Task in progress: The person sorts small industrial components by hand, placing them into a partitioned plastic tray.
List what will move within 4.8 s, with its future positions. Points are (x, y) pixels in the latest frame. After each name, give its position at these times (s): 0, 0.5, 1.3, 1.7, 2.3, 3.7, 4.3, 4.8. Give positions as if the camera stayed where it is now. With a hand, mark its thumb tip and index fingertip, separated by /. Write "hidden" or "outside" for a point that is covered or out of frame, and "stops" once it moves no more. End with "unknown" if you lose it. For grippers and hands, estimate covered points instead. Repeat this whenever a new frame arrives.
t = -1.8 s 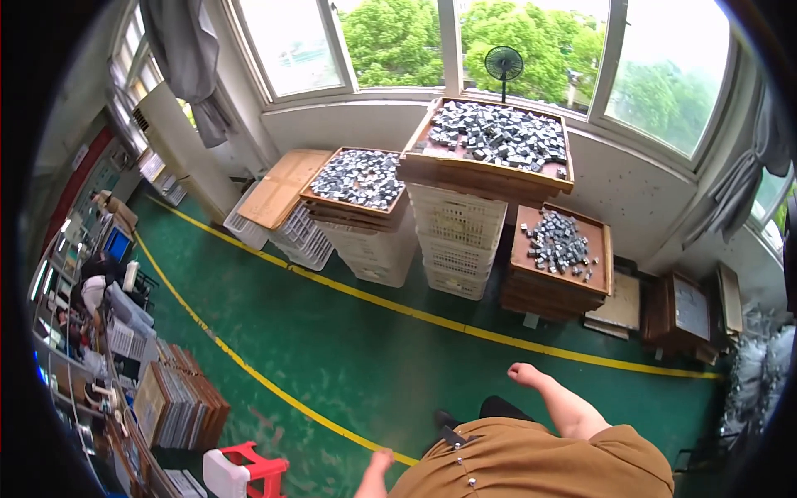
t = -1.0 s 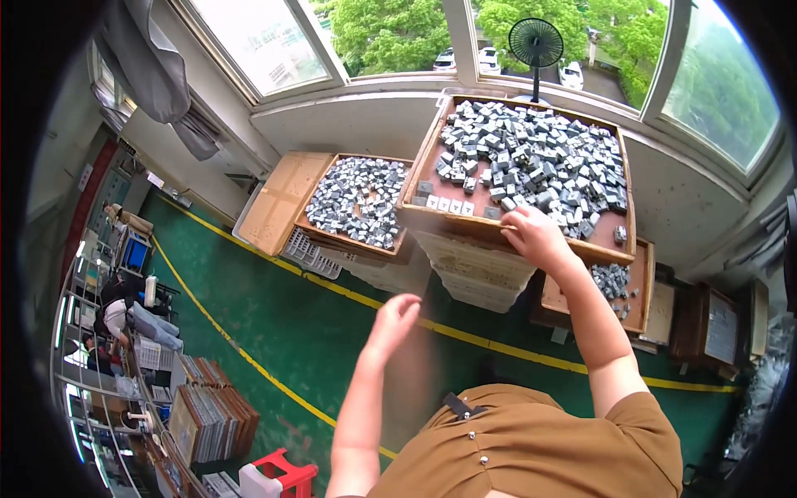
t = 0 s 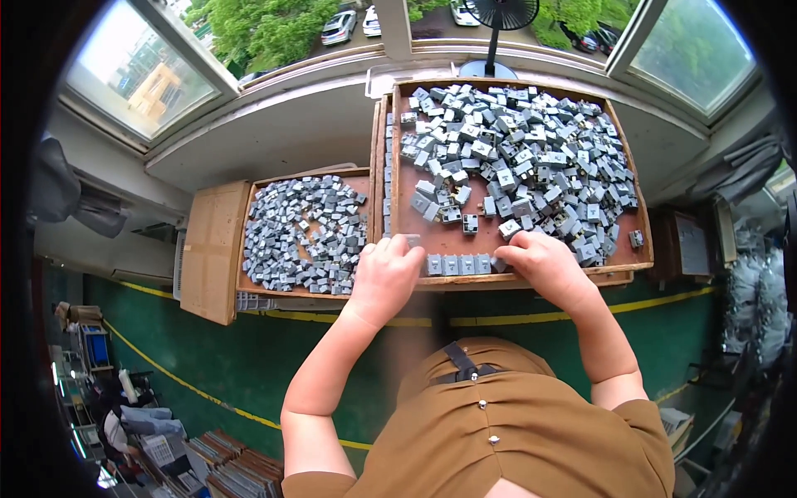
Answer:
small gray switch component: (509, 229) (509, 229) (514, 259) (514, 260) hidden hidden hidden hidden
left hand: (416, 260)/(414, 256) (489, 262)/(485, 246) (497, 252)/(496, 241) (515, 259)/(510, 252) (518, 261)/(514, 246) (548, 260)/(538, 243) (541, 260)/(539, 242) (550, 262)/(543, 242)
right hand: (517, 261)/(507, 255) (512, 254)/(522, 243) (522, 266)/(524, 253) (537, 243)/(544, 231) (536, 263)/(547, 252) (562, 255)/(567, 241) (564, 263)/(559, 245) (589, 263)/(592, 252)

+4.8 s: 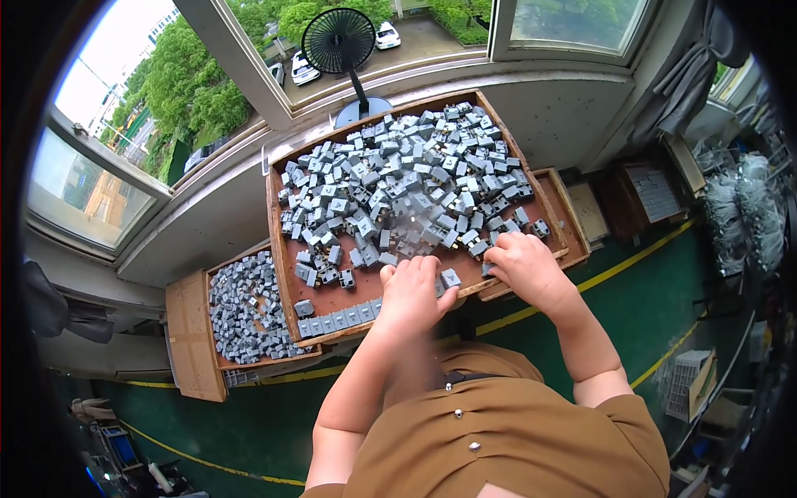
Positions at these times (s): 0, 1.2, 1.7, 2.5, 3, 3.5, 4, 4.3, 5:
small gray switch component: (488, 268) (458, 275) (460, 276) (473, 272) (474, 274) hidden hidden hidden hidden
left hand: (449, 285)/(436, 268) (461, 278)/(451, 270) (461, 278)/(451, 270) (473, 277)/(463, 264) (473, 275)/(464, 266) (493, 266)/(484, 252) (492, 266)/(481, 260) (498, 265)/(491, 251) (519, 256)/(509, 246)
right hand: (495, 272)/(493, 260) (487, 261)/(485, 253) (477, 255)/(474, 247) (505, 258)/(511, 248) (500, 257)/(500, 241) (487, 239)/(496, 237) (523, 251)/(510, 248) (537, 243)/(537, 236) (538, 237)/(536, 221)

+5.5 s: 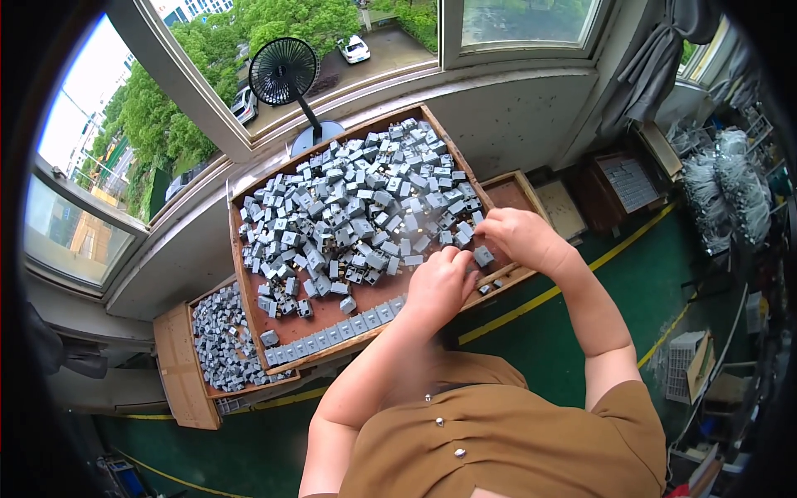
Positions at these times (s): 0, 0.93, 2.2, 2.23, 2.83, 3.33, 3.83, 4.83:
left hand: (475, 275)/(466, 260) (482, 266)/(479, 258) (484, 267)/(468, 261) (484, 268)/(468, 262) (348, 308)/(341, 305) (281, 320)/(272, 322) (303, 305)/(300, 305) (327, 287)/(323, 284)
right hand: (491, 240)/(485, 235) (483, 237)/(486, 231) (501, 253)/(502, 242) (502, 254)/(504, 244) (474, 256)/(472, 250) (308, 307)/(304, 304) (310, 307)/(312, 298) (323, 302)/(310, 299)

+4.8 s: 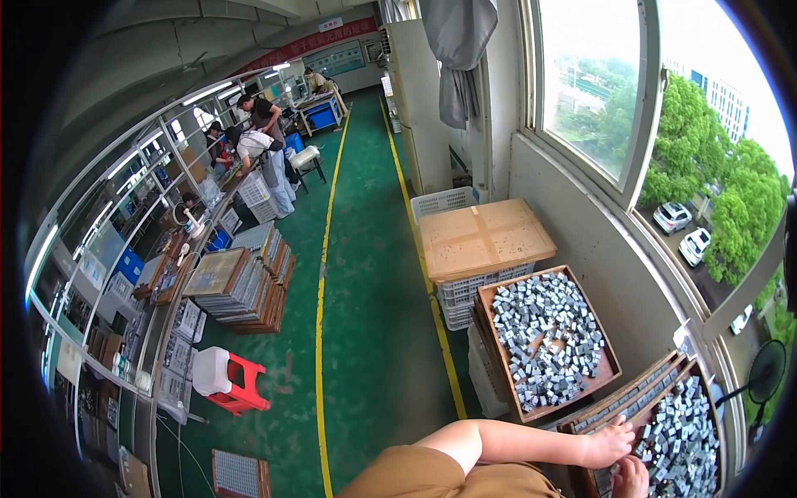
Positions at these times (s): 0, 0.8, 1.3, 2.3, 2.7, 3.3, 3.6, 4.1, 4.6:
small gray switch component: hidden hidden hidden hidden hidden hidden (623, 474) (612, 486) (620, 486)
left hand: (617, 458)/(618, 450) (617, 457)/(615, 454) (616, 458)/(614, 457) (628, 465)/(627, 458) (620, 466)/(618, 456) (614, 474)/(609, 469) (607, 467)/(611, 460) (606, 477)/(614, 472) (611, 491)/(622, 480)
right hand: (619, 472)/(623, 460) (630, 470)/(635, 465) (625, 471)/(633, 461) (631, 475)/(645, 462) (623, 472)/(637, 456) (620, 489)/(630, 480) (614, 481)/(634, 471) outside/(626, 494) outside

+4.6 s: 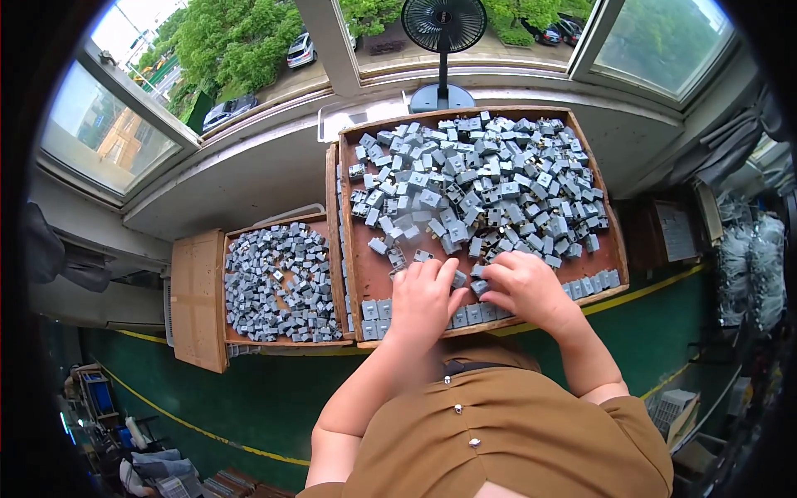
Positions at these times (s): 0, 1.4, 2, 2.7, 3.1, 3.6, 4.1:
small gray switch component: (478, 271) (482, 288) hidden hidden hidden hidden hidden
small gray switch component: hidden hidden (503, 244) (507, 282) hidden hidden hidden
small gray switch component: hidden hidden hidden (506, 242) (502, 242) (515, 277) (506, 277)
left hand: (460, 290)/(449, 275) (465, 296)/(469, 269) (492, 279)/(497, 256) (494, 273)/(492, 264) (507, 285)/(501, 270) stops
right hand: (489, 292)/(491, 277) (494, 282)/(497, 274) (525, 258)/(519, 239) (524, 277)/(515, 269) (515, 251)/(516, 243) (528, 276)/(529, 266) (533, 272)/(540, 259)

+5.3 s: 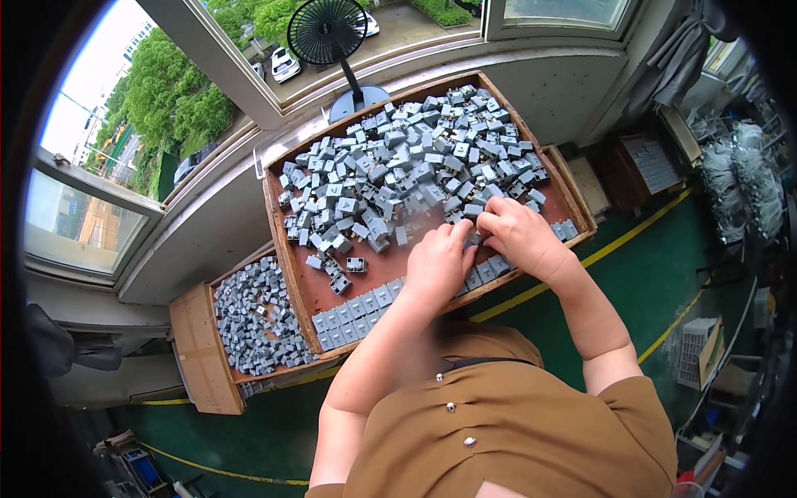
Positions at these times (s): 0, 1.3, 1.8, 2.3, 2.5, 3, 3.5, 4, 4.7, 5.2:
small gray switch component: (474, 237) (493, 242) (491, 245) hidden hidden hidden hidden hidden hidden hidden
small gray switch component: hidden (500, 220) (505, 237) (506, 230) (515, 236) hidden hidden hidden hidden hidden
left hand: (473, 251)/(461, 234) (495, 250)/(486, 230) (494, 254)/(476, 237) (502, 250)/(483, 237) (507, 248)/(489, 229) (515, 243)/(501, 228) (528, 232)/(514, 216) (525, 234)/(513, 217) (534, 209)/(524, 205) (526, 230)/(514, 212)
right hand: (490, 238)/(490, 228) (527, 208)/(534, 202) (511, 234)/(515, 223) (510, 220)/(512, 211) (523, 224)/(527, 219) (526, 221)/(527, 213) (554, 209)/(559, 199) (556, 204)/(552, 197) (546, 208)/(544, 189) (552, 214)/(546, 207)

